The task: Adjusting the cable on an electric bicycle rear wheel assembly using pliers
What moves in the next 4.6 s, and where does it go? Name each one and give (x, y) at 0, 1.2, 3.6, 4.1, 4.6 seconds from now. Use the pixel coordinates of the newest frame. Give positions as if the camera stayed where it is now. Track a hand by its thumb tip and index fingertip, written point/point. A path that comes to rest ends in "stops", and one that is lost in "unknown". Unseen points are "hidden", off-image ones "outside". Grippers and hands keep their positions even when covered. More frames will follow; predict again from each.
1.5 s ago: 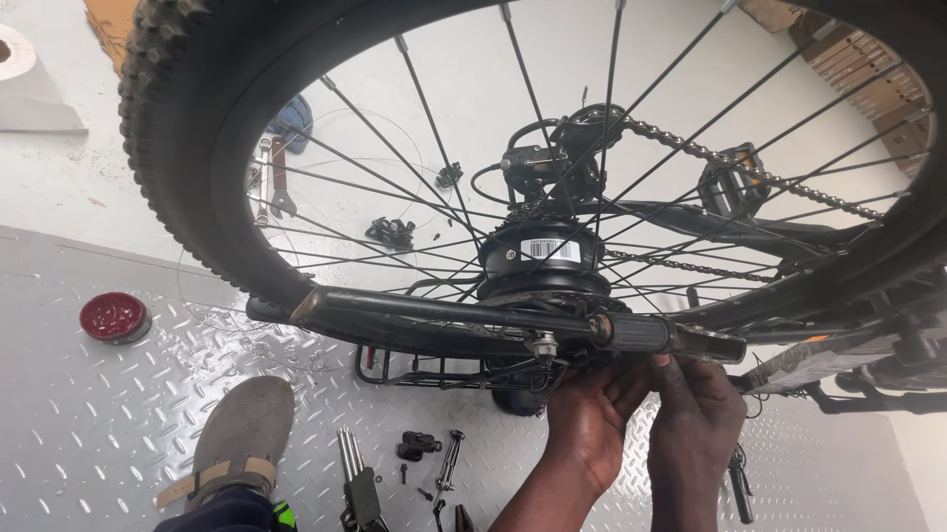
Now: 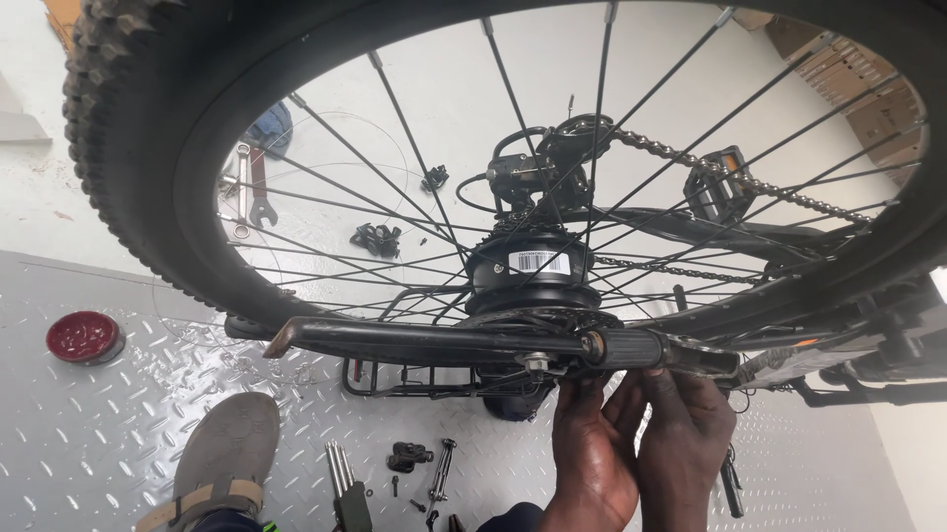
left hand: (603, 375)/(593, 354) (590, 381)/(572, 355) unknown
right hand: (648, 362)/(648, 347) (643, 364)/(642, 361) (638, 343)/(652, 346) (633, 359)/(645, 359) (656, 380)/(659, 368)

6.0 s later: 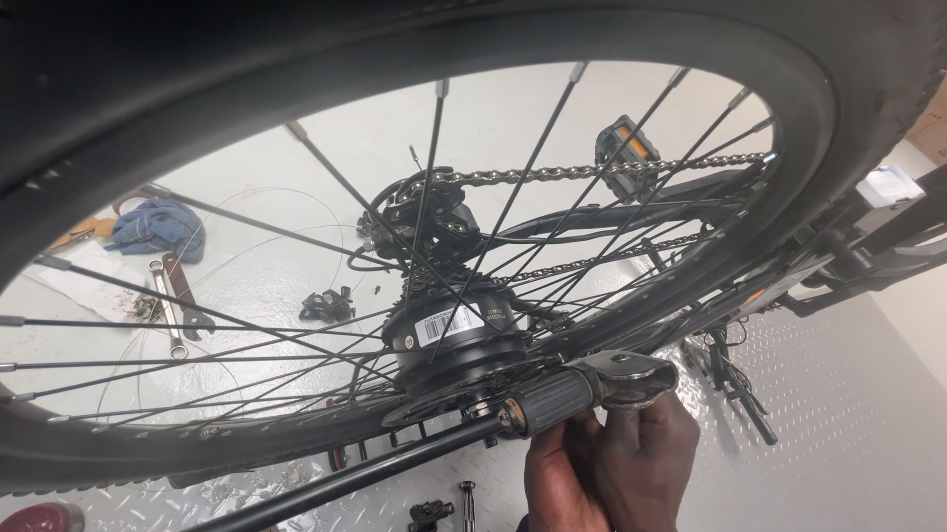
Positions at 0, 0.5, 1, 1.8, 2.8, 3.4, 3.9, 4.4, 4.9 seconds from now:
black-sheathed brake cable with bare wire end: hidden hidden hidden (642, 430) (642, 454) (656, 452) (636, 449) (635, 445) (680, 452)
right hand: (608, 386)/(592, 409) (619, 382)/(598, 380) (646, 376)/(616, 384) (683, 448)/(702, 492) (669, 434)/(657, 438) (668, 450)/(646, 430) (645, 442)/(643, 438) (636, 430)/(644, 441) (665, 446)/(680, 451)

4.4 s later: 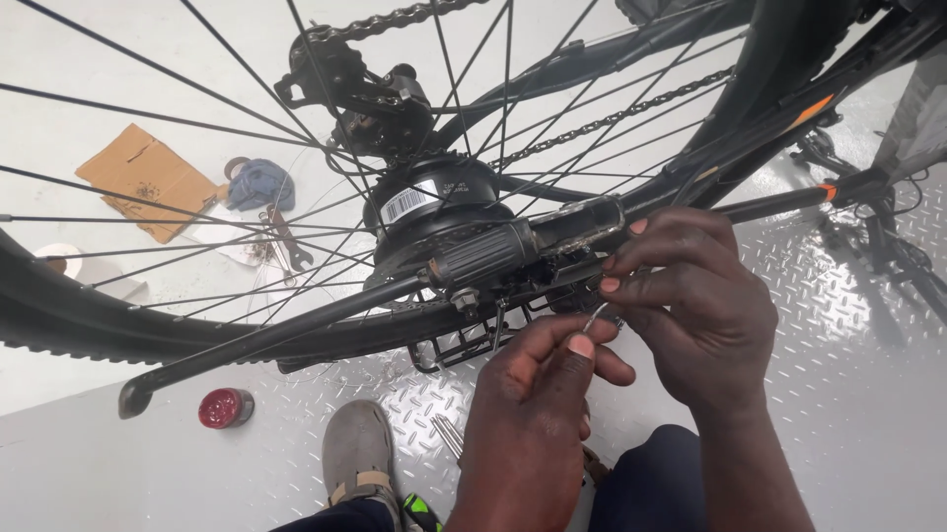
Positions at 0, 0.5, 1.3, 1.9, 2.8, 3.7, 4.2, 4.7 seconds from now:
black-sheathed brake cable with bare wire end: (605, 304) (642, 304) (665, 282) (710, 289) (717, 288) (791, 292) (790, 305) (818, 319)
red-handled pliers: (596, 468) hidden hidden hidden hidden hidden hidden (780, 510)
left hand: (586, 338)/(617, 329) (620, 350)/(652, 342) (643, 368)/(678, 358) (688, 377)/(715, 371) (683, 383)/(713, 364) (783, 403)/(797, 388) (771, 403)/(791, 396) (793, 422)/(817, 413)
right hand: (600, 287)/(609, 298) (626, 299)/(642, 302) (644, 303)/(666, 309) (699, 323)/(725, 316) (693, 317)/(737, 313) outside/(711, 520) unknown

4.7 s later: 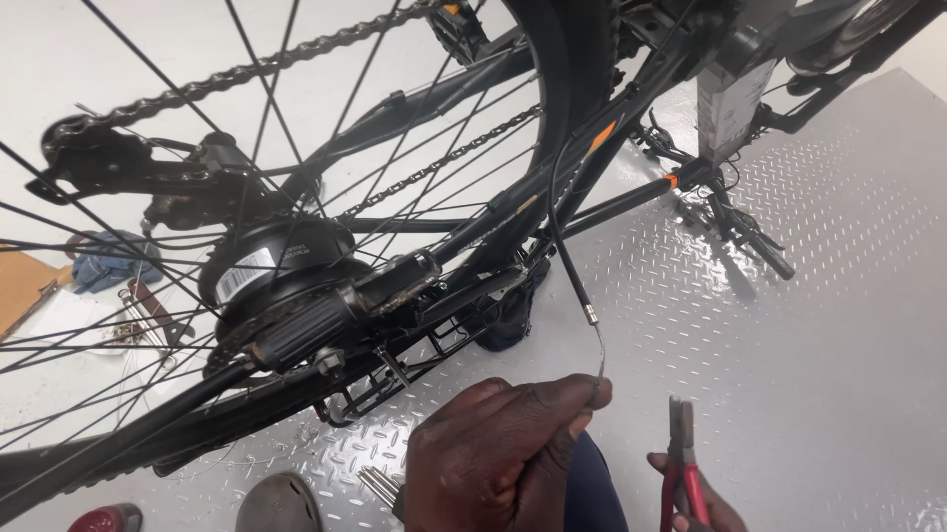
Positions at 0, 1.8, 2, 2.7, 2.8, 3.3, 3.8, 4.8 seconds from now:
red-handled pliers: (682, 461) hidden (658, 475) (662, 480) (665, 475) (674, 471) (670, 475) (658, 483)
left hand: (579, 406)/(603, 392) (560, 463)/(595, 382) (559, 458)/(590, 383) (558, 460)/(591, 387) (561, 461)/(593, 387) (565, 446)/(590, 396) (565, 450)/(588, 390) (558, 446)/(578, 387)

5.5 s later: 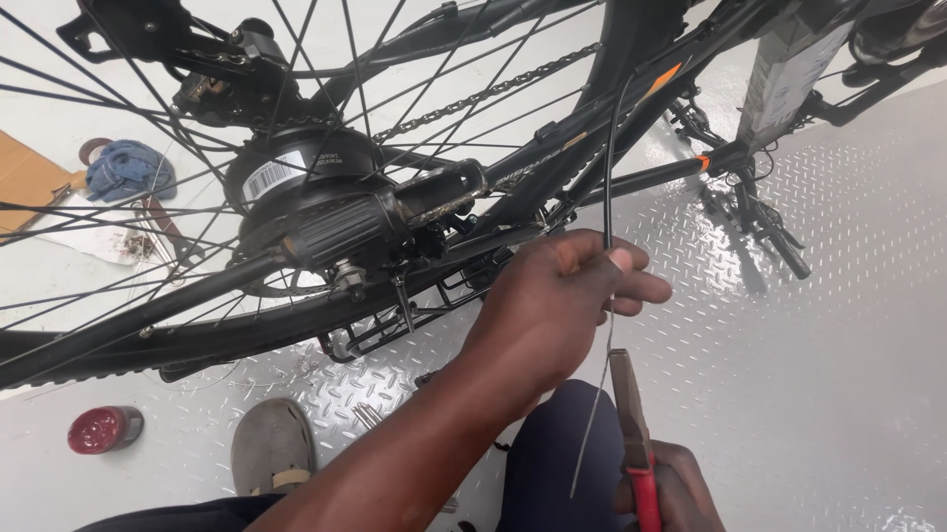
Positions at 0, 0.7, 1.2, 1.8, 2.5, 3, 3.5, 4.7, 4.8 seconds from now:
black-sheathed brake cable with bare wire end: (610, 296) (555, 279) (562, 225) (567, 233) (582, 243) (586, 245) (588, 245) (566, 317) (564, 316)
red-handled pliers: (638, 457) (580, 498) (581, 462) (586, 422) (602, 422) (609, 419) (609, 419) (593, 425) (594, 423)
left hand: (625, 251)/(650, 267) (570, 229)/(602, 247) (574, 236)/(593, 240) (578, 245)/(598, 266) (615, 262)/(578, 293) (619, 262)/(571, 291) (619, 262)/(570, 294) (598, 249)/(550, 283) (598, 247)/(551, 283)
right hand: (637, 501)/(615, 473) (587, 502)/(572, 494) (579, 495)/(556, 457) (589, 510)/(561, 438) (609, 507)/(581, 432) (610, 497)/(587, 429) (589, 465)/(587, 444) (591, 500)/(576, 431) (594, 502)/(577, 431)

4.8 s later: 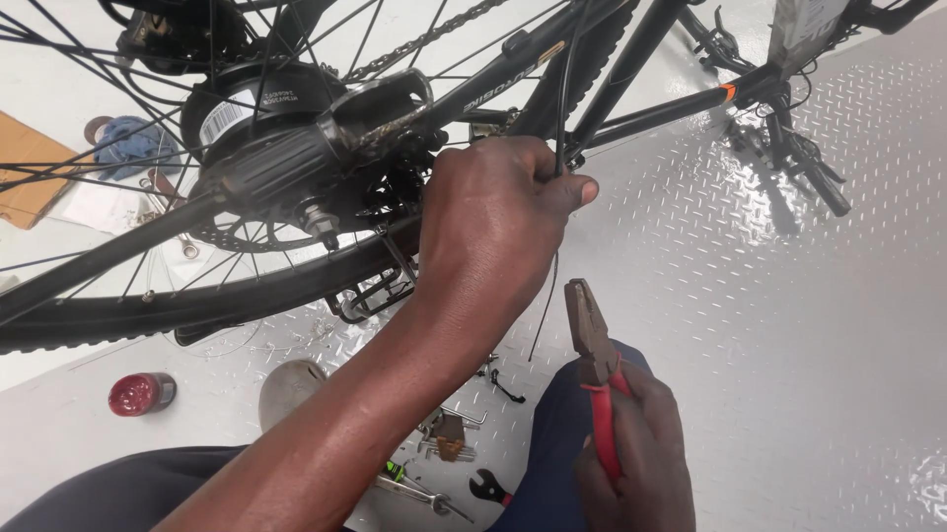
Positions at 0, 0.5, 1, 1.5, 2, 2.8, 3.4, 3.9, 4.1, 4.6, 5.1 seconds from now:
black-sheathed brake cable with bare wire end: (556, 260) (564, 177) (563, 173) (570, 230) (579, 228) (570, 222) (574, 223) (559, 218) (553, 223) (575, 230) (566, 221)
red-handled pliers: (599, 372) (600, 363) (601, 358) (619, 332) (623, 286) (636, 354) (600, 327) (579, 319) (572, 313) (587, 377) (571, 388)
left hand: (593, 181)/(540, 223) (602, 189)/(538, 226) (597, 187)/(528, 225) (602, 184)/(584, 217) (610, 186)/(596, 210) (605, 181)/(578, 223) (609, 176)/(595, 212) (595, 113)/(590, 171) (562, 44)/(577, 104) (594, 49)/(585, 115) (586, 32)/(583, 102)
right hand: (600, 451)/(581, 381) (603, 435)/(582, 373) (593, 413)/(589, 367) (608, 396)/(579, 362) (598, 337)/(579, 339) (634, 483)/(624, 349) (597, 434)/(605, 332) (573, 375)/(590, 348) (561, 374)/(582, 356) (605, 502)/(621, 462) (589, 492)/(570, 485)

